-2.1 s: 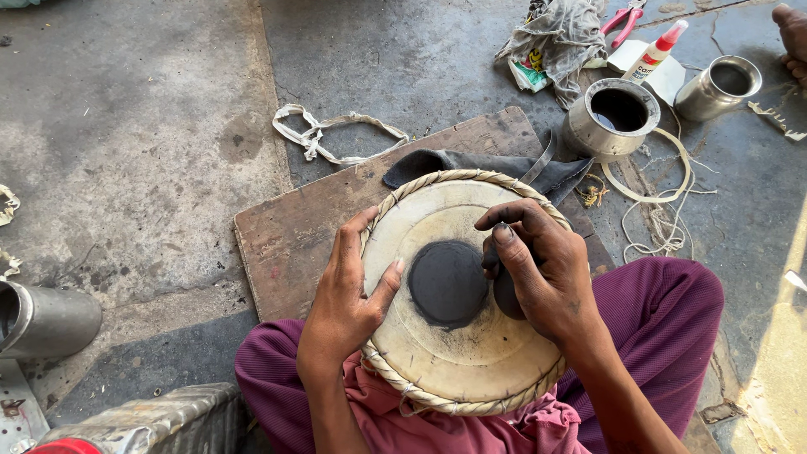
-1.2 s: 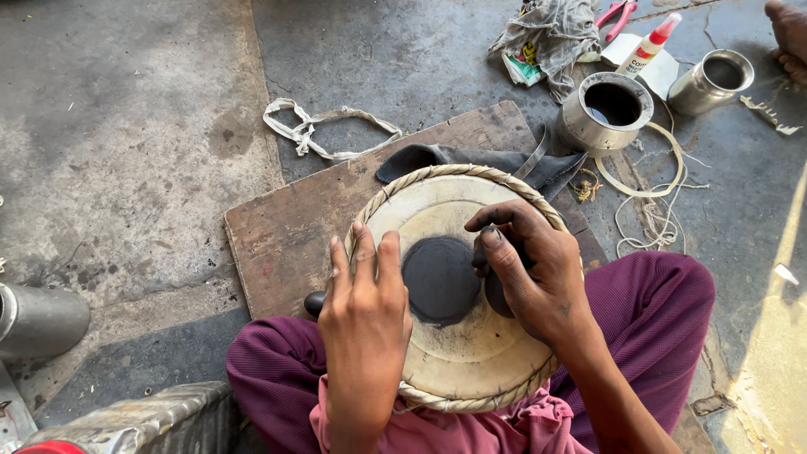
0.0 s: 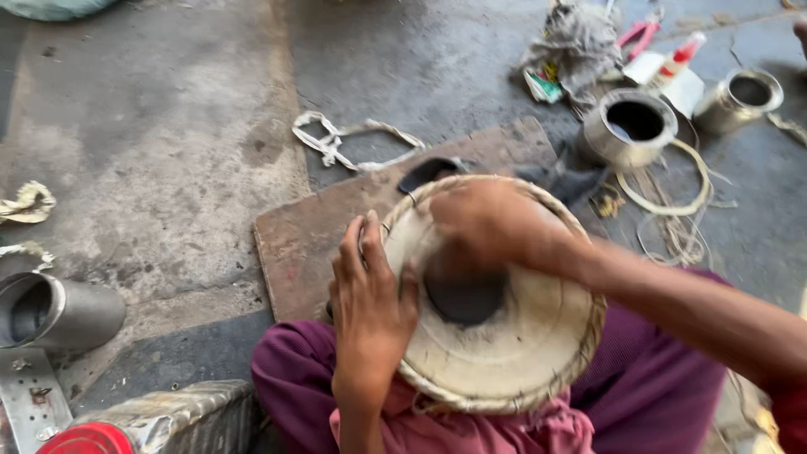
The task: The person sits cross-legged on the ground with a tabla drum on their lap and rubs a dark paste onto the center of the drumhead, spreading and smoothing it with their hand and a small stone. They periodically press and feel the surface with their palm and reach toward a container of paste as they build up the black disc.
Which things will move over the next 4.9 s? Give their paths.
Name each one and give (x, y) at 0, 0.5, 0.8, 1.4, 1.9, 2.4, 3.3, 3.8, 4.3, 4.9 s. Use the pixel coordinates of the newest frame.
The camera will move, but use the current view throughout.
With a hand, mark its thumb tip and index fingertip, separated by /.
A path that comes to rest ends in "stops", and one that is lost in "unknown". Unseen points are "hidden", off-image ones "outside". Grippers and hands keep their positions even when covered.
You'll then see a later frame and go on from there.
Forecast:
tabla drum with cream head and braided rim: (485, 294) (485, 299) (486, 302) (488, 295) (487, 300) (481, 298) (546, 240) (544, 229) (534, 222) (538, 220)
left hand: (409, 265)/(370, 216) (405, 264)/(379, 216) (407, 262)/(379, 219) (408, 267)/(380, 219) (407, 263)/(381, 218) (417, 296)/(371, 242) (496, 257)/(454, 212) (493, 244)/(439, 196) (458, 243)/(428, 204) (478, 243)/(469, 214)
right hand: (435, 255)/(436, 233) (432, 279)/(427, 263) (436, 256)/(428, 229) (450, 429)/(435, 391) (425, 210)/(440, 173) (420, 219)/(429, 185) (488, 98)/(495, 98) (500, 130)/(501, 123) (504, 132)/(516, 120) (527, 146)/(540, 132)

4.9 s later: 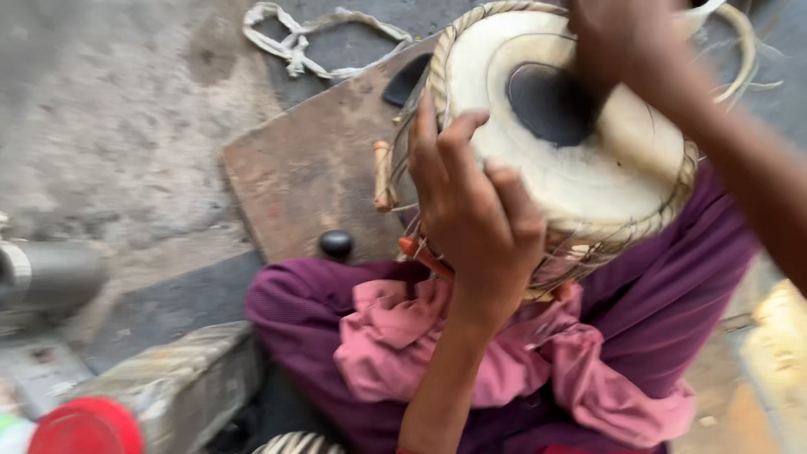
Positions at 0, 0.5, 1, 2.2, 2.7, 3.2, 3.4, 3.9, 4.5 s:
tabla drum with cream head and braided rim: (560, 129) (553, 156) (574, 144) (560, 151) (552, 163) (539, 154) (547, 142) (565, 143) (517, 209)
large dark polishing stone: hidden hidden (610, 77) (630, 37) hidden hidden hidden hidden hidden
left hand: (484, 164)/(473, 126) (509, 201)/(482, 158) (522, 186)/(495, 149) (539, 177)/(503, 142) (501, 202)/(445, 186) (495, 199)/(443, 188) (486, 206)/(449, 200) (547, 162)/(516, 144) (442, 293)/(409, 298)
right hand: (544, 26)/(562, 3) (574, 97)/(586, 63) (612, 60)/(621, 47) outside (551, 21)/(565, 17) (536, 9)/(552, 13) (569, 7)/(583, 17) (589, 15)/(604, 37) outside

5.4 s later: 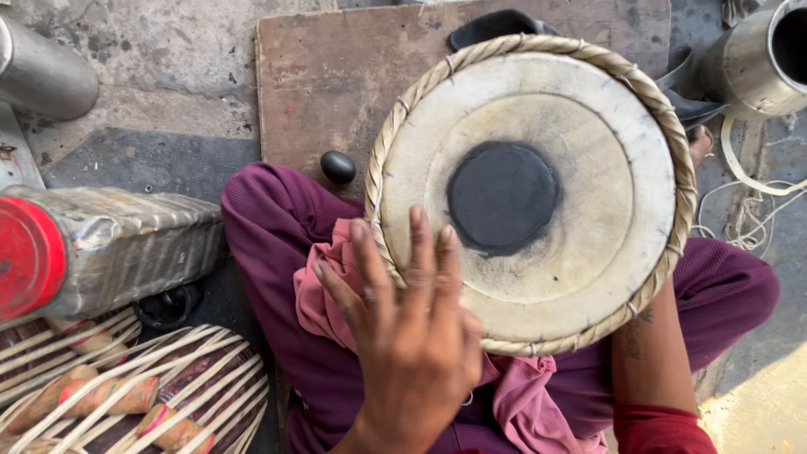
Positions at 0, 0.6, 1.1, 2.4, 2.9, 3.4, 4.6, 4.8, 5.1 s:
tabla drum with cream head and braided rim: (530, 195) (509, 184) (498, 177) (554, 230) (528, 324) (535, 384) (552, 354) (546, 348) (552, 363)
large dark polishing stone: hidden hidden hidden (641, 326) (503, 401) stops
left hand: (461, 292)/(450, 234) (549, 270)/(505, 169) (577, 273)/(532, 166) (514, 49)/outside (509, 86)/(488, 49) (528, 140)/(485, 76) (531, 161)/(469, 77) (525, 163)/(463, 75) (525, 166)/(469, 67)
right hand: (675, 127)/(650, 136) (664, 115)/(634, 120) (663, 98)/(630, 101) (698, 298)/(696, 266) (494, 417)/(509, 363) (524, 400)/(514, 336) (529, 450)/(548, 342) outside/(579, 377) (536, 424)/(528, 336)

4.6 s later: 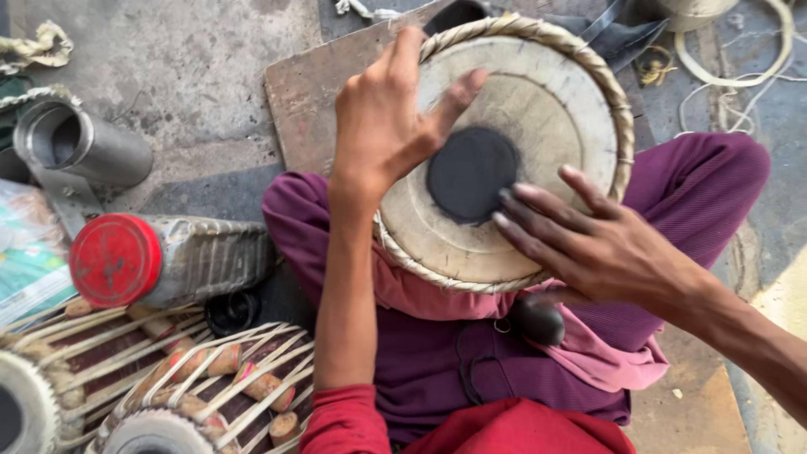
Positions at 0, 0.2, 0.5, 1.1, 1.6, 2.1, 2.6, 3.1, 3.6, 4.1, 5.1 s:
tabla drum with cream head and braided rim: (502, 154) (497, 152) (502, 157) (497, 141) (474, 104) (474, 104) (474, 104) (416, 88) (394, 46) (412, 54) (401, 62)
large dark polishing stone: (540, 320) (540, 320) (540, 320) (540, 320) (528, 327) (555, 245) (469, 150) hidden hidden hidden hidden
left hand: (488, 90)/(425, 44) (484, 94)/(420, 44) (484, 95)/(422, 36) (477, 90)/(421, 17) (480, 93)/(426, 25) (520, 283)/(504, 214) (483, 140)/(455, 112) outside outside outside (436, 4)/outside
right hand: (560, 333)/(550, 238) (587, 340)/(572, 240) (561, 312)/(531, 236) (643, 292)/(654, 250) (542, 361)/(545, 306) (552, 291)/(580, 224) (572, 134)/(631, 63) (528, 64)/(521, 19) (522, 51)/(517, 17) (545, 44)/(537, 29) (540, 47)/(533, 1)

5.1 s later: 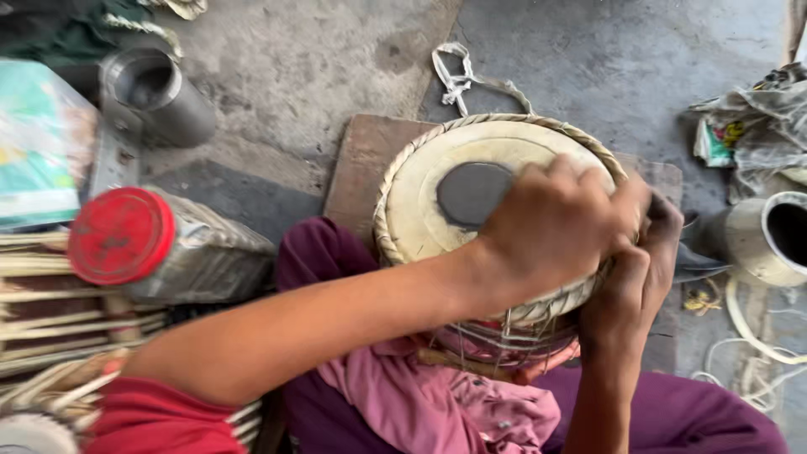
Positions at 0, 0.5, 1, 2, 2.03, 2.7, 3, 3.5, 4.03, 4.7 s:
tabla drum with cream head and braided rim: (504, 221) (525, 243) (522, 226) (516, 233) (517, 235) (548, 282) (544, 276) (549, 287) (562, 291) (552, 301)
large dark polishing stone: hidden hidden hidden hidden hidden (472, 224) (398, 277) (401, 321) (415, 314) (413, 350)
left hand: (543, 152)/(560, 122) (507, 95)/(508, 86) (533, 119)/(545, 107) (512, 107)/(523, 95) (504, 100)/(515, 88) (460, 194)/(455, 195) (446, 253)/(418, 240) (457, 312)/(417, 264) (471, 318)/(429, 275) (455, 360)/(409, 311)
right hand: (630, 253)/(638, 204) (632, 270)/(652, 229) (631, 270)/(653, 232) (613, 263)/(637, 245) (610, 262)/(637, 246) (609, 349)/(639, 323) (615, 360)/(651, 337) (614, 361)/(649, 335) (643, 371)/(676, 332) (509, 450)/(562, 366)

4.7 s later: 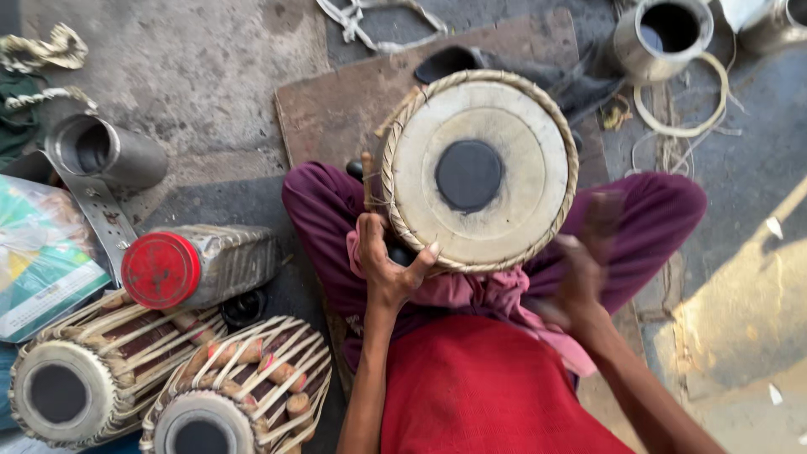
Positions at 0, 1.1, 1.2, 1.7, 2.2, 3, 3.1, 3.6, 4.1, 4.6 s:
tabla drum with cream head and braided rim: (479, 172) (483, 182) (483, 183) (485, 183) (486, 178) (442, 142) (440, 134) (407, 128) (411, 116) (418, 117)
large dark polishing stone: (401, 252) (403, 265) (404, 266) (404, 268) (408, 265) (355, 213) (369, 162) hidden hidden hidden
left hand: (436, 246)/(388, 228) (439, 264)/(404, 241) (437, 263)/(403, 240) (439, 265)/(401, 242) (443, 260)/(404, 237) (380, 171)/(346, 177) (393, 140)/(367, 153) (362, 68)/(351, 73) (412, 73)/(410, 74) (401, 53)/(395, 49)
right hand: (497, 286)/(513, 214) (471, 256)/(469, 203) (474, 239)/(476, 188) (494, 244)/(498, 214) (496, 213)/(494, 183) (505, 170)/(554, 114) (496, 161)/(540, 104) (472, 137)/(492, 83) (495, 134)/(501, 101) (499, 117)/(505, 91)

